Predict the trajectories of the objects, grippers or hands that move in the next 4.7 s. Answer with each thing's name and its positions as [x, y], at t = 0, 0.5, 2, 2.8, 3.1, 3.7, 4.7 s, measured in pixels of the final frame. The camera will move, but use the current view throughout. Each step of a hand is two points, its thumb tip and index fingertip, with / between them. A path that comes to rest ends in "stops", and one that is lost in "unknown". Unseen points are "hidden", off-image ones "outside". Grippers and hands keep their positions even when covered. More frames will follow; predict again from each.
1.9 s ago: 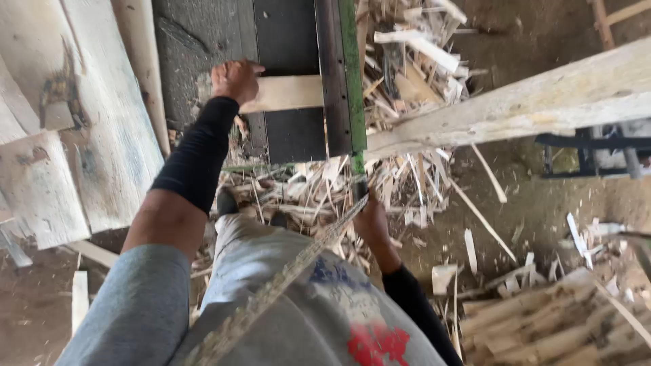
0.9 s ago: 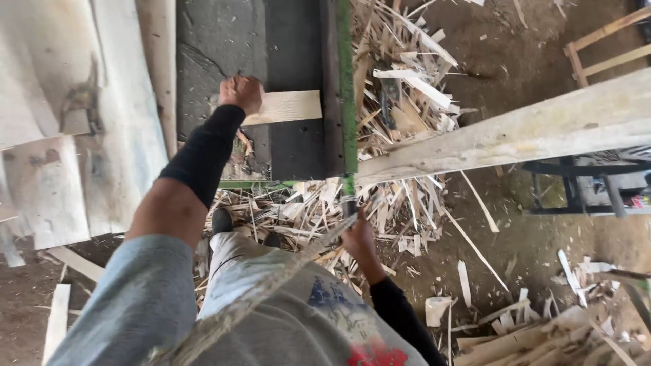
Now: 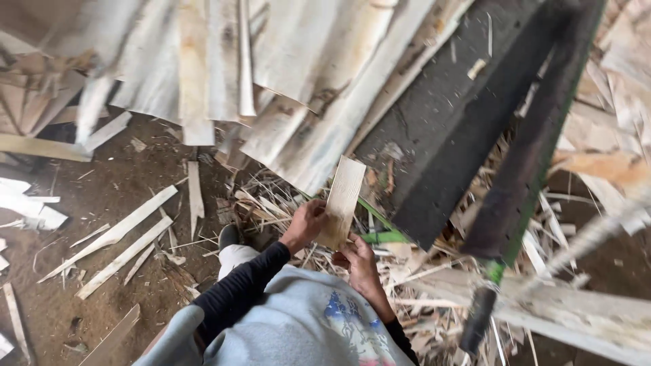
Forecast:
short rectangular veneer piece: [342, 201] [265, 77] [237, 52] hidden hidden hidden hidden
bunch of long greyish veneer strips: [226, 56] [226, 56] outside hidden hidden hidden hidden
long yellowish veneer strip: [194, 66] [194, 66] [194, 66] [194, 66] [232, 60] [228, 52] hidden
left hand: [327, 215]/[327, 207] [225, 112]/[214, 103] [236, 79]/[231, 76] [19, 20]/outside [112, 87]/[114, 87] [185, 119]/[186, 122] [130, 99]/[129, 92]
right hand: [344, 243]/[343, 233] [276, 110]/[286, 97] [240, 102]/[248, 87] [81, 30]/outside [238, 112]/[252, 87] [230, 95]/[245, 94] [204, 71]/[222, 45]

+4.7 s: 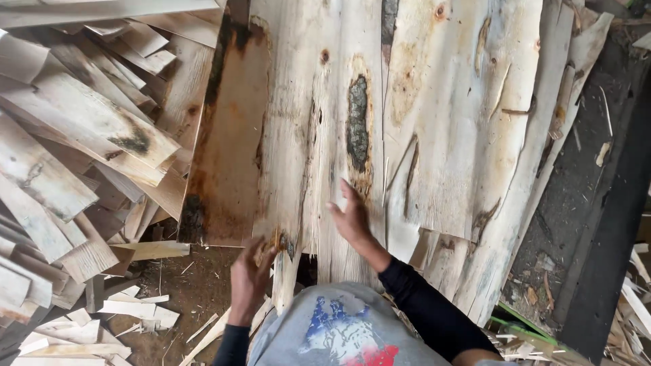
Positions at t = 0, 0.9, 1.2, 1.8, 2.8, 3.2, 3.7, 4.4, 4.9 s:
large split veneer sheet with oval knot hole: [328, 112] [322, 114] [328, 106] [469, 152] [443, 194] [443, 201] [450, 199] [454, 198] [476, 202]
tapered broken veneer piece: hidden hidden hidden hidden [345, 191] [359, 180] [408, 213] stops
oblong grey bark piece: [357, 122] [353, 121] [351, 104] [521, 158] [478, 208] [476, 208] [478, 214] [430, 180] hidden
left hand: [269, 249]/[260, 235] [279, 261]/[276, 260] [286, 266]/[284, 259] [317, 264]/[316, 242] [307, 273]/[307, 270] [307, 264]/[307, 258] [352, 312]/[346, 302] [367, 311]/[360, 311] [391, 318]/[393, 320]
right hand: [327, 203]/[343, 177] [358, 216]/[361, 204] [364, 225]/[366, 210] [446, 272]/[451, 262] [440, 291]/[467, 280] [385, 273]/[399, 254] [437, 232]/[464, 228] [416, 216]/[422, 216] outside

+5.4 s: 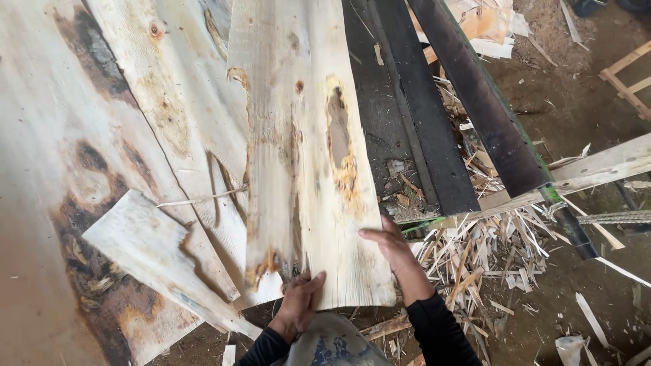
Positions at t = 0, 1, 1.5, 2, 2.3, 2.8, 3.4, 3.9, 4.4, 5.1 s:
green lever cutter blade with black handle: [486, 107] [486, 107] [486, 107] [486, 107] [486, 107] [486, 107] [486, 107] [486, 107] [526, 85] [515, 102]
large split veneer sheet with oval knot hole: [303, 127] [250, 147] [276, 118] [265, 125] [278, 129] [344, 114] [329, 140] [370, 116] [383, 127] [348, 128]
left hand: [321, 273]/[328, 270] [244, 213]/[270, 207] [241, 227]/[248, 216] [195, 244]/[208, 235] [233, 274]/[234, 263] [268, 251]/[273, 240] [290, 244]/[283, 240] [323, 249]/[318, 241] [356, 253]/[336, 239] [325, 263]/[314, 257]
right hand: [358, 231]/[374, 215] [285, 237]/[282, 203] [321, 244]/[334, 230] [321, 246]/[321, 228] [346, 226]/[360, 204] [398, 231]/[399, 214] [376, 235]/[386, 225] [425, 232]/[418, 221] [550, 197]/[512, 192] [537, 206]/[517, 184]

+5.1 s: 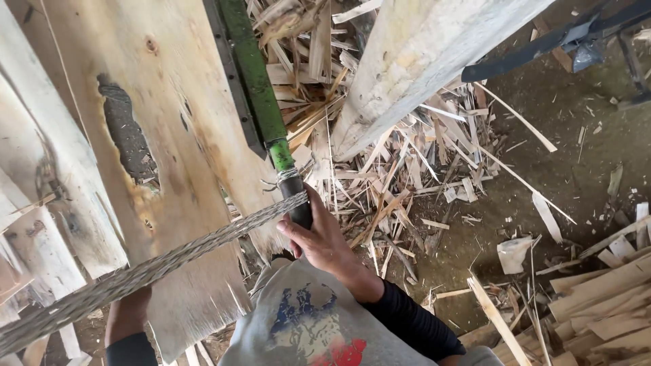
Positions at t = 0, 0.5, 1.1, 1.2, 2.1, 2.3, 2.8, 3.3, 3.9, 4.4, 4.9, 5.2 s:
green lever cutter blade with black handle: [249, 71] [235, 66] [192, 67] [193, 70] [185, 80] [184, 79] [184, 77] [203, 77] [234, 78] [249, 83] [229, 64] [239, 56]
large split veneer sheet with oval knot hole: [168, 117] [176, 118] [159, 112] [150, 111] [155, 96] [170, 151] [161, 78] [169, 102] [183, 100] [179, 87] [166, 111] [177, 115]
left hand: [164, 269]/[159, 262] [168, 285]/[170, 280] [142, 265]/[152, 248] [141, 256]/[150, 239] [160, 210]/[152, 193] [155, 199]/[137, 181] [165, 201]/[151, 185] [172, 205]/[161, 188] [182, 197]/[173, 186] [184, 199]/[171, 184] [161, 241]/[144, 226] [204, 198]/[174, 186]
right hand: [280, 222]/[295, 180] [269, 222]/[282, 178] [274, 222]/[283, 187] [278, 225]/[285, 190] [272, 226]/[276, 196] [275, 226]/[281, 205] [271, 225]/[278, 191] [285, 222]/[293, 188] [308, 220]/[316, 191] [302, 220]/[307, 204] [321, 202]/[311, 188] [270, 230]/[283, 210]

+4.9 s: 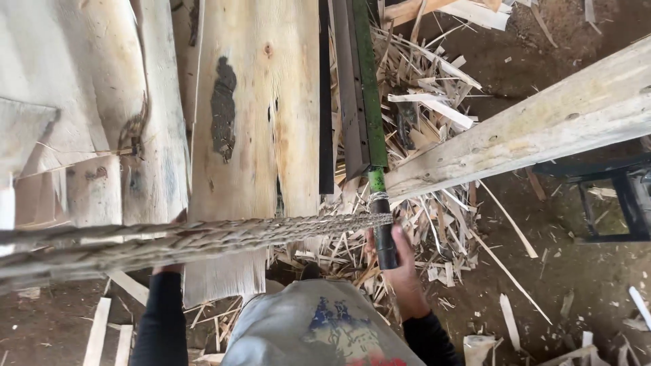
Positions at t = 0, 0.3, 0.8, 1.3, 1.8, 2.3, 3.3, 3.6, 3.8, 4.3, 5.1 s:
green lever cutter blade with black handle: [360, 91] [372, 88] [372, 88] [372, 88] [372, 88] [365, 85] [374, 88] [377, 88] [374, 84] [375, 90] [349, 96]
large split veneer sheet with oval knot hole: [259, 107] [271, 114] [265, 101] [263, 108] [282, 123] [286, 120] [295, 108] [280, 97] [275, 95] [284, 102] [290, 112]
left hand: [210, 223]/[195, 204] [270, 195]/[243, 175] [298, 139]/[285, 117] [303, 149]/[297, 135] [229, 240]/[214, 252] [243, 243]/[239, 220] [247, 223]/[246, 212] [218, 206]/[221, 203] [223, 209]/[222, 200] [236, 205]/[239, 195] [254, 211]/[244, 193]
right hand: [396, 229]/[380, 214] [312, 243]/[324, 227] [293, 249]/[301, 219] [295, 262]/[291, 231] [338, 266]/[336, 268] [369, 244]/[376, 217] [368, 246]/[378, 213] [364, 249]/[377, 213] [359, 248]/[376, 210] [364, 248]/[377, 213] [348, 246]/[358, 231]

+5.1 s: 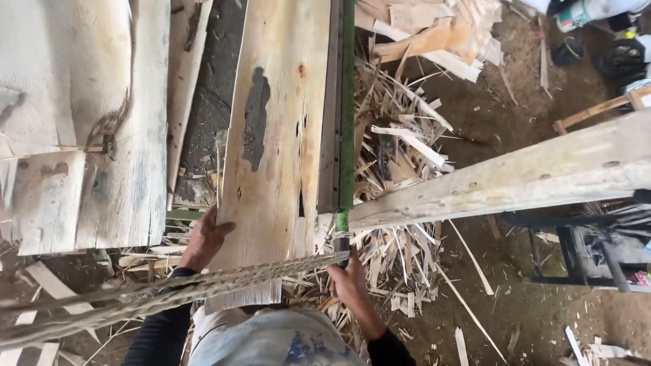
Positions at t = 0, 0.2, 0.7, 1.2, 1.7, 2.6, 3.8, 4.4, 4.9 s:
green lever cutter blade with black handle: [339, 117] [340, 116] [354, 109] [357, 110] [348, 111] [353, 110] [329, 117] [347, 118] [353, 128]
left hand: [234, 223]/[225, 204] [232, 242]/[209, 226] [240, 250]/[237, 245] [232, 239]/[230, 226] [220, 234]/[222, 223] [238, 225]/[236, 215] [257, 226]/[251, 206] [250, 233]/[246, 222] [257, 241]/[256, 245]
right hand: [329, 265]/[339, 249] [334, 261]/[345, 243] [350, 255]/[356, 231] [352, 257]/[359, 232] [334, 261]/[348, 233] [327, 265]/[350, 236] [321, 258]/[331, 247] [361, 239]/[356, 220] [337, 225]/[338, 216]

